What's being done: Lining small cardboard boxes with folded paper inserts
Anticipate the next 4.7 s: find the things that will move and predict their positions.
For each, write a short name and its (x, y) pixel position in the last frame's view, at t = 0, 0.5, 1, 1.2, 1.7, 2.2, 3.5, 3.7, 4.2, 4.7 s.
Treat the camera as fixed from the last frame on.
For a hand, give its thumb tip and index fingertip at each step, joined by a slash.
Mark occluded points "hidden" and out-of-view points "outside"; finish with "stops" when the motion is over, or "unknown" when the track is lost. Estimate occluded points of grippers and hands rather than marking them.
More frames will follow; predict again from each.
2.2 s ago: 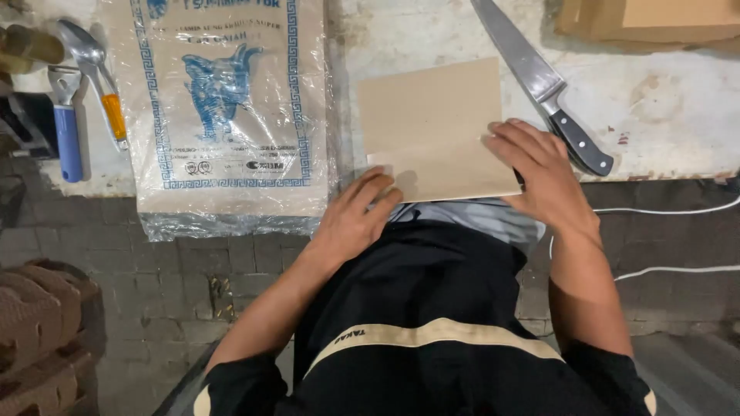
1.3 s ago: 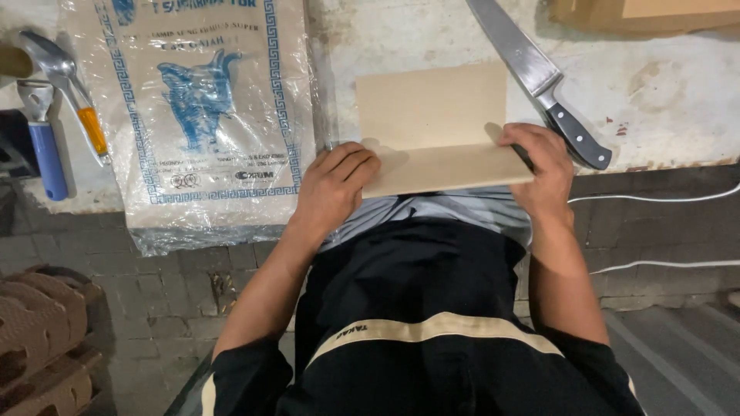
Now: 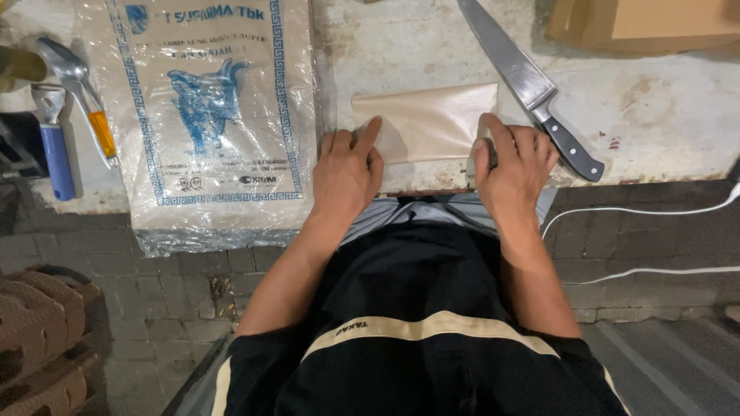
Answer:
chef's knife with black handle: (532, 89) (532, 89) (532, 89) (532, 89) (532, 89) (532, 89) (476, 213) (476, 211) (480, 204) (477, 198)
folded brown paper sheet: (424, 124) (425, 125) (422, 133) (417, 129) (428, 130) (423, 116) (436, 131) (440, 126) (442, 127) (410, 142)
left hand: (369, 150)/(379, 120) (386, 146)/(418, 115) (412, 157)/(421, 114) (410, 162)/(408, 103) (390, 168)/(389, 84) (404, 180)/(352, 113) (431, 88)/(520, 75) (456, 91)/(517, 80) (460, 118)/(519, 99) (440, 160)/(455, 148)
right hand: (480, 138)/(485, 119) (482, 142)/(486, 118) (428, 140)/(435, 100) (400, 140)/(416, 89) (453, 166)/(486, 105) (534, 187)/(563, 153) (508, 269)/(509, 244) (499, 263)/(502, 238) (494, 251)/(499, 227) (492, 246)/(496, 222)

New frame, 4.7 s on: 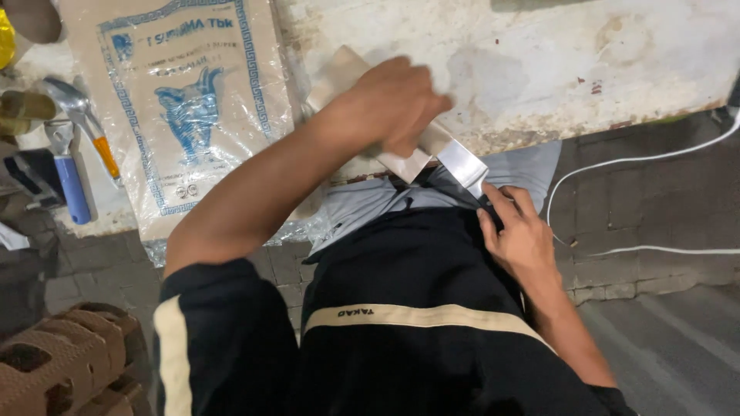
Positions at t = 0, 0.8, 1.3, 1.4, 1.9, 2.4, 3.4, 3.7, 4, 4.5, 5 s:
chef's knife with black handle: (459, 163) (448, 154) (453, 156) (449, 154) (469, 176) (455, 168) (488, 140) (492, 122) (493, 72) (456, 54) (456, 54)
folded brown paper sheet: (379, 113) (371, 93) (371, 91) (371, 94) (400, 116) (418, 131) (418, 131) (414, 131) (392, 127) stops
left hand: (411, 127)/(425, 113) (429, 152)/(432, 105) (427, 153)/(434, 107) (428, 153)/(435, 109) (438, 196)/(451, 143) (437, 131)/(418, 72) (434, 132)/(408, 71) (415, 116)/(402, 73) (380, 115)/(349, 51) outside outside
right hand: (484, 210)/(484, 185) (457, 203)/(463, 171) (470, 207)/(475, 180) (461, 196)/(464, 170) (477, 228)/(484, 202) (453, 210)/(462, 184) (482, 199)/(500, 177) (494, 183)/(509, 158) (516, 127)/(523, 95) (493, 77)/(510, 32) outside

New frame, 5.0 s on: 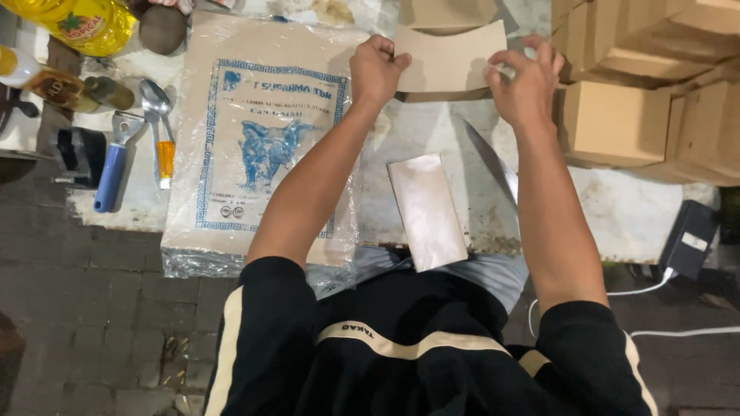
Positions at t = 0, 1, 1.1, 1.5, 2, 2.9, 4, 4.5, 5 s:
small cardboard box: (446, 46) (445, 36) (445, 36) (447, 32) (451, 38) (445, 81) (426, 48) outside hidden
left hand: (407, 56)/(395, 58) (433, 112)/(395, 102) (431, 114)/(396, 102) (412, 9)/(413, 14) (402, 22)/outside (403, 114)/(419, 90) (420, 111)/(400, 61) outside outside
right hand: (492, 68)/(491, 63) (482, 78)/(485, 61) (488, 77)/(488, 58) (499, 56)/(517, 33) (481, 84)/(506, 57) (473, 106)/(501, 70) (472, 62)/(483, 64) (390, 164)/(379, 138) (566, 218)/(580, 206)

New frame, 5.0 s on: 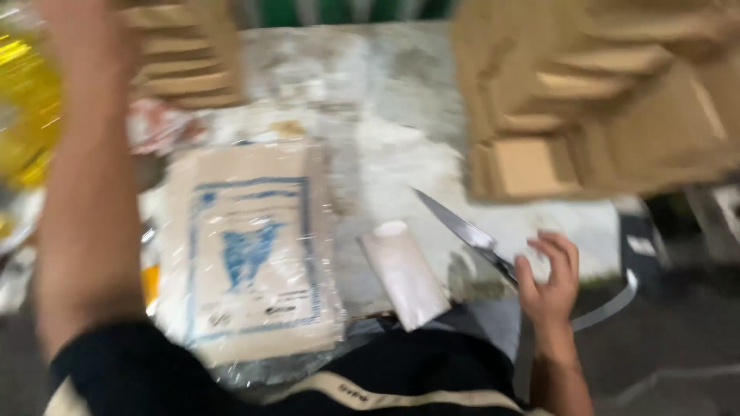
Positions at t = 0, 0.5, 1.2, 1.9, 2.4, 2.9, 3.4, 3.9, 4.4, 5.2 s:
folded brown paper sheet: (404, 275) (404, 275) (404, 275) (404, 275) (404, 275) (404, 275) (399, 294) (405, 294) (435, 264) (484, 250)
small cardboard box: (532, 165) (539, 169) (459, 220) (412, 205) (398, 201) (370, 169) (381, 187) (381, 187) (381, 187) (387, 177)
left hand: (112, 20)/outside (423, 254)/(434, 233) (426, 256)/(451, 226) (374, 175)/(364, 147) (353, 160)/(346, 158) (335, 126)/(321, 121) (394, 257)/(384, 249) (373, 276)/(369, 243) (403, 270)/(421, 278) (358, 192)/(369, 175)
right hand: (523, 255)/(531, 243) (534, 205)/(537, 177) (457, 265)/(460, 247) (441, 267)/(460, 236) (435, 270)/(449, 239) (430, 289)/(444, 255) (419, 308)/(426, 275) (430, 309)/(435, 280) (454, 315)/(478, 260) (492, 309)/(489, 308)

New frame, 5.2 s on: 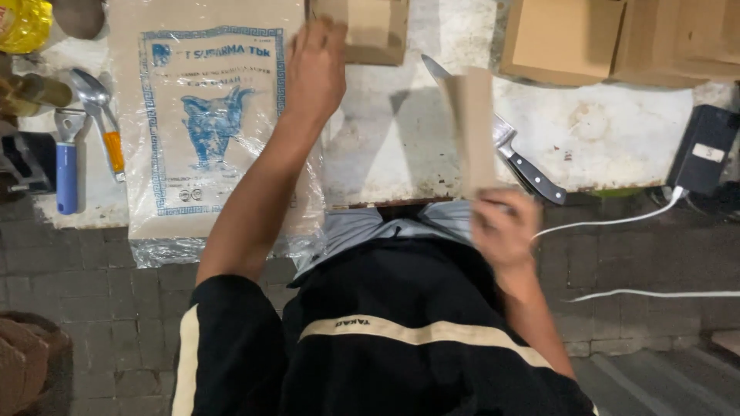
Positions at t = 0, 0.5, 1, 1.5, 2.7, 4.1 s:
chef's knife with black handle: (503, 136) (503, 136) (495, 129) (517, 231) (461, 188) (478, 196)
folded brown paper sheet: (474, 133) (422, 141) (422, 120) (421, 95) (455, 100) (479, 89)
left hand: (326, 53)/(340, 27) (404, 225)/(435, 173) (414, 173)/(415, 164) (414, 132)/(425, 127) (451, 172)/(466, 136) (453, 177)/(470, 141)
right hand: (476, 205)/(472, 204) (496, 205)/(545, 172) (516, 176)/(525, 152) (532, 284)/(540, 266) (462, 234)/(468, 207) (479, 248)/(484, 225)

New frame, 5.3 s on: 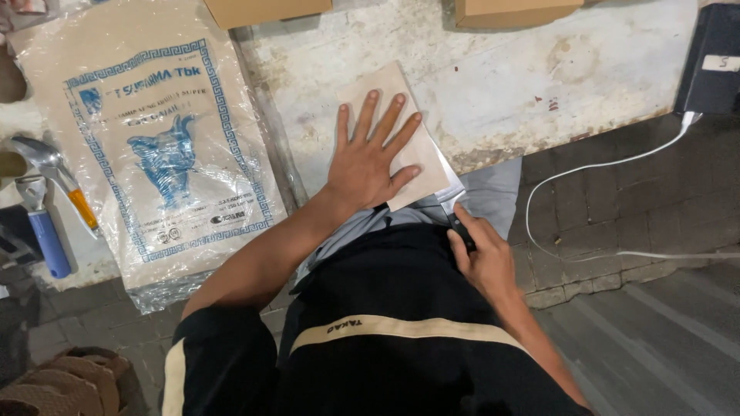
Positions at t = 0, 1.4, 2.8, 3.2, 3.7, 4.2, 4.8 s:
chef's knife with black handle: (446, 185) (447, 172) (463, 146) (475, 147) (466, 104) (461, 99) (467, 121)
cut brown paper liner: hidden hidden hidden hidden (374, 153) outside outside
small cardboard box: (268, 12) (268, 12) (268, 12) (268, 12) (268, 12) (268, 12) (290, 34)
left hand: (420, 169)/(422, 116) (417, 144)/(406, 88) (417, 146)/(406, 91) (414, 141)/(393, 79) (338, 104)/(349, 73) outside (255, 49)/(245, 39)
right hand: (452, 231)/(454, 206) (446, 224)/(452, 197) (464, 209)/(470, 184) (480, 205)/(488, 181) (493, 154)/(490, 129) (492, 146)/(495, 121) (363, 84)/(357, 39)

